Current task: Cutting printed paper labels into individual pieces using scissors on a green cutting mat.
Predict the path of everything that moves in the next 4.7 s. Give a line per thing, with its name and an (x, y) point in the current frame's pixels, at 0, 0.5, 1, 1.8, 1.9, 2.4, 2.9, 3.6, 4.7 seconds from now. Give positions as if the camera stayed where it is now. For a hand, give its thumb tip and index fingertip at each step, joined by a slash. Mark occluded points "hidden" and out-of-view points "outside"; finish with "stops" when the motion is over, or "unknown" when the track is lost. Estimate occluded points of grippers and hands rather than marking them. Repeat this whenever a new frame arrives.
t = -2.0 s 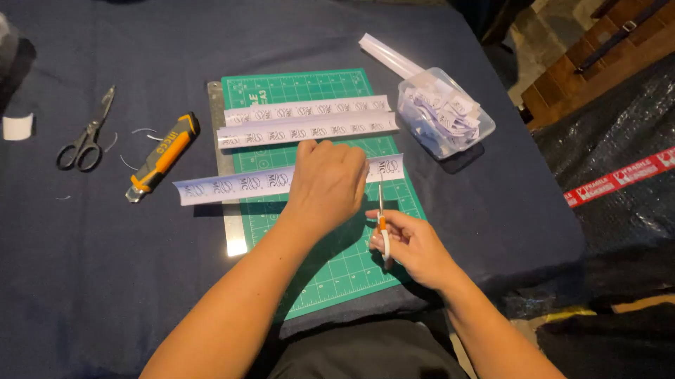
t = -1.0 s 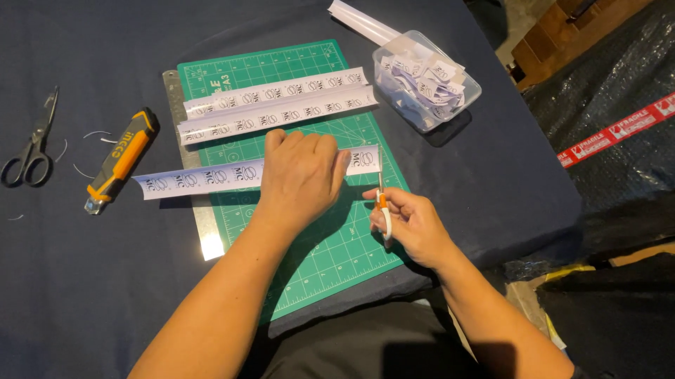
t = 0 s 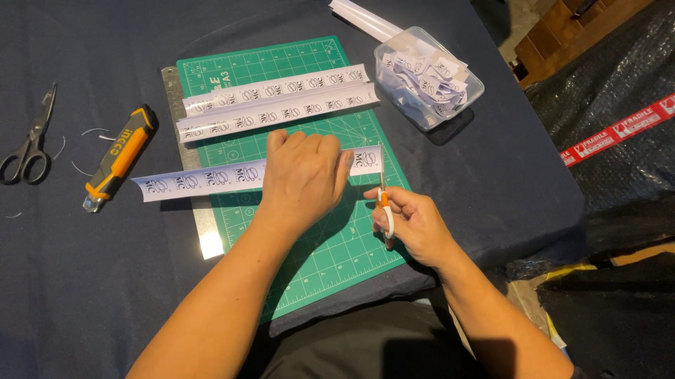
orange and white scissors: (384, 198) (382, 199) (383, 199) (386, 201) (386, 200) (385, 201) (389, 201) (371, 204) (368, 203)
left hand: (349, 152)/(331, 163) (348, 151)/(330, 165) (346, 150)/(330, 166) (349, 154)/(331, 169) (350, 155)/(332, 169) (348, 155)/(332, 169) (335, 150)/(328, 164) (341, 161)/(339, 170) (342, 158)/(339, 168)
right hand: (373, 214)/(367, 197) (372, 214)/(367, 199) (372, 215)/(369, 199) (372, 213)/(371, 201) (373, 213)/(372, 200) (373, 211)/(372, 203) (376, 212)/(372, 207) (358, 216)/(355, 205) (356, 216)/(354, 209)

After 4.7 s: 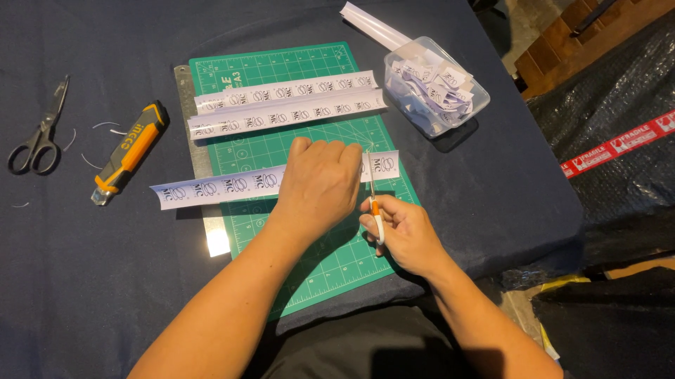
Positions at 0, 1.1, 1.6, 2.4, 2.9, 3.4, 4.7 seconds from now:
orange and white scissors: (374, 206) (407, 176) (404, 194) (379, 208) stops
printed paper label strip: (276, 182) (282, 182) (290, 173) (295, 178) (296, 178) (296, 179) (282, 180)
left hand: (352, 161)/(348, 171) (367, 173)/(364, 169) (348, 157)/(341, 167) (355, 167)/(348, 176) stops
right hand: (362, 219)/(360, 212) (381, 184)/(390, 168) (392, 201)/(384, 192) (366, 221)/(361, 209) stops

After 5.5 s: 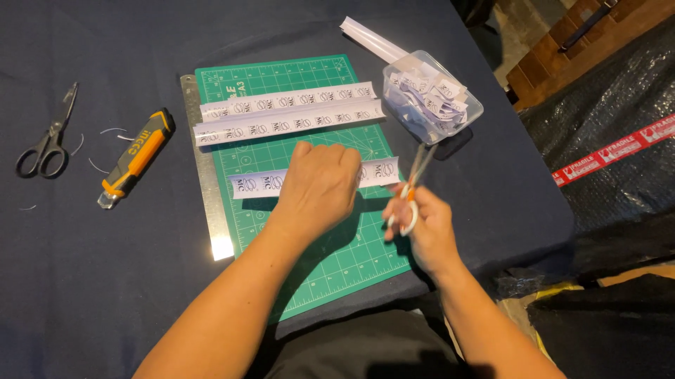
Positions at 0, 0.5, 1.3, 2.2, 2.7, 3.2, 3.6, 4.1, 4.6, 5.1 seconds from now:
orange and white scissors: (409, 192) (380, 218) (381, 218) (381, 218) (380, 219) (378, 219) (379, 218) (382, 216) (423, 176) (388, 224)
printed paper label strip: (314, 179) (322, 181) (326, 183) (326, 183) (326, 184) (325, 184) (325, 185) (314, 186) (334, 187) (336, 187)
left hand: (348, 167)/(345, 177) (356, 170)/(350, 181) (360, 173)/(353, 183) (361, 172)/(353, 184) (361, 172)/(352, 184) (359, 170)/(351, 183) (360, 169)/(351, 183) (360, 171)/(351, 184) (362, 175)/(353, 183) (362, 180)/(352, 183)
right hand: (397, 203)/(392, 192) (367, 230)/(363, 216) (367, 231)/(364, 218) (367, 232)/(364, 219) (366, 232)/(364, 219) (364, 231)/(365, 220) (364, 231)/(365, 221) (367, 226)/(368, 216) (400, 180)/(408, 166) (375, 236)/(371, 222)

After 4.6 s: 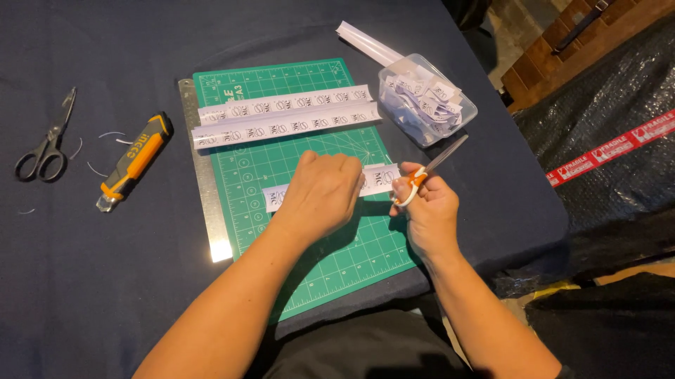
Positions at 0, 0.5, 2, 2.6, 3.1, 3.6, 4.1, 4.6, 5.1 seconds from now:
orange and white scissors: (419, 177) (385, 225) (376, 224) (385, 216) (416, 184) (380, 226) stops
printed paper label strip: (331, 188) (333, 188) (335, 190) (324, 193) (367, 182) (374, 186) stops
right hand: (396, 181)/(404, 168) (372, 237)/(368, 223) (361, 237)/(363, 226) (368, 226)/(368, 217) (396, 190)/(397, 179) (367, 238)/(363, 224) stops

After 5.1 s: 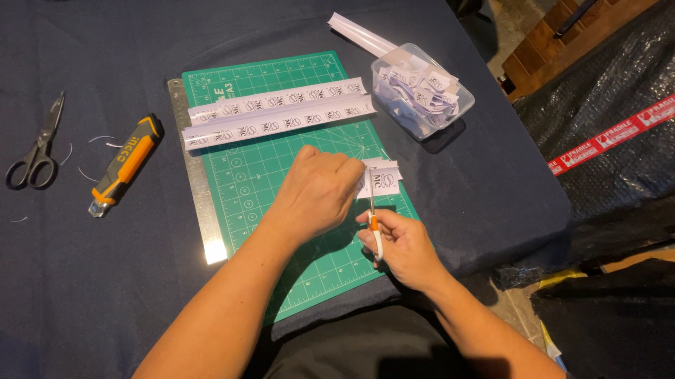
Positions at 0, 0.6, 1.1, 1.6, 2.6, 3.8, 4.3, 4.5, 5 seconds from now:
orange and white scissors: (373, 222) (374, 222) (397, 190) (395, 216) (375, 226) (373, 226) (391, 207) (403, 190) (391, 218)
printed paper label strip: (366, 184) (366, 184) (369, 191) (362, 174) (368, 189) (367, 187) (365, 196) (374, 189) (367, 169)
left hand: (357, 176)/(349, 183) (355, 176)/(349, 184) (365, 185)/(357, 190) (348, 171)/(341, 177) (360, 183)/(350, 189) (359, 181)/(350, 188) (362, 184)/(353, 192) (368, 185)/(359, 190) (356, 172)/(357, 173)
right hand: (359, 235)/(358, 221) (357, 235)/(358, 224) (371, 199)/(379, 180) (380, 228)/(372, 218) (361, 238)/(358, 223) (358, 240)/(359, 228) (371, 218)/(372, 206) (378, 198)/(387, 179) (376, 231)/(370, 212)

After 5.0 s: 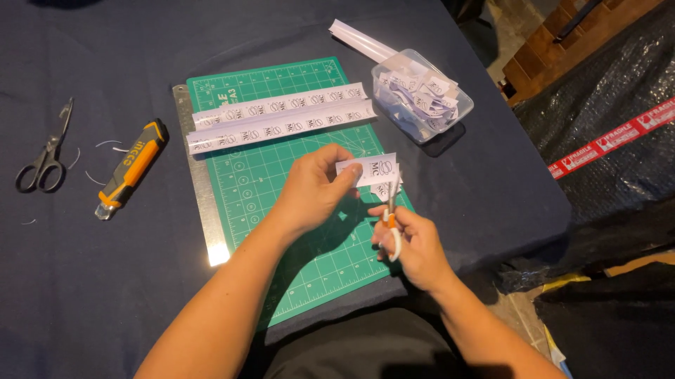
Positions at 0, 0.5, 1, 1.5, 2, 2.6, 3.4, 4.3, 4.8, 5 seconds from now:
orange and white scissors: (391, 219) (378, 220) (376, 221) (375, 221) (376, 221) (386, 212) (449, 197) stops
printed paper label strip: (367, 171) (371, 179) (370, 182) (369, 181) (368, 181) (354, 177) (370, 186) hidden hidden hidden
small pile of cut paper labels: (384, 188) (384, 188) (384, 188) (384, 188) (384, 188) (384, 188) (386, 181) (437, 85) (421, 92) (421, 92)
left hand: (357, 174)/(358, 175) (365, 183)/(365, 185) (365, 183)/(365, 184) (363, 182)/(363, 183) (363, 180)/(364, 184) (359, 183)/(362, 170) (374, 180)/(371, 166) (447, 70)/(429, 55) (341, 135)/(328, 116) (379, 165)/(388, 155)
right hand: (376, 232)/(371, 214) (364, 233)/(361, 217) (362, 234)/(362, 217) (359, 234)/(361, 222) (359, 233)/(361, 224) (371, 221)/(369, 216) (433, 201)/(431, 193) stops

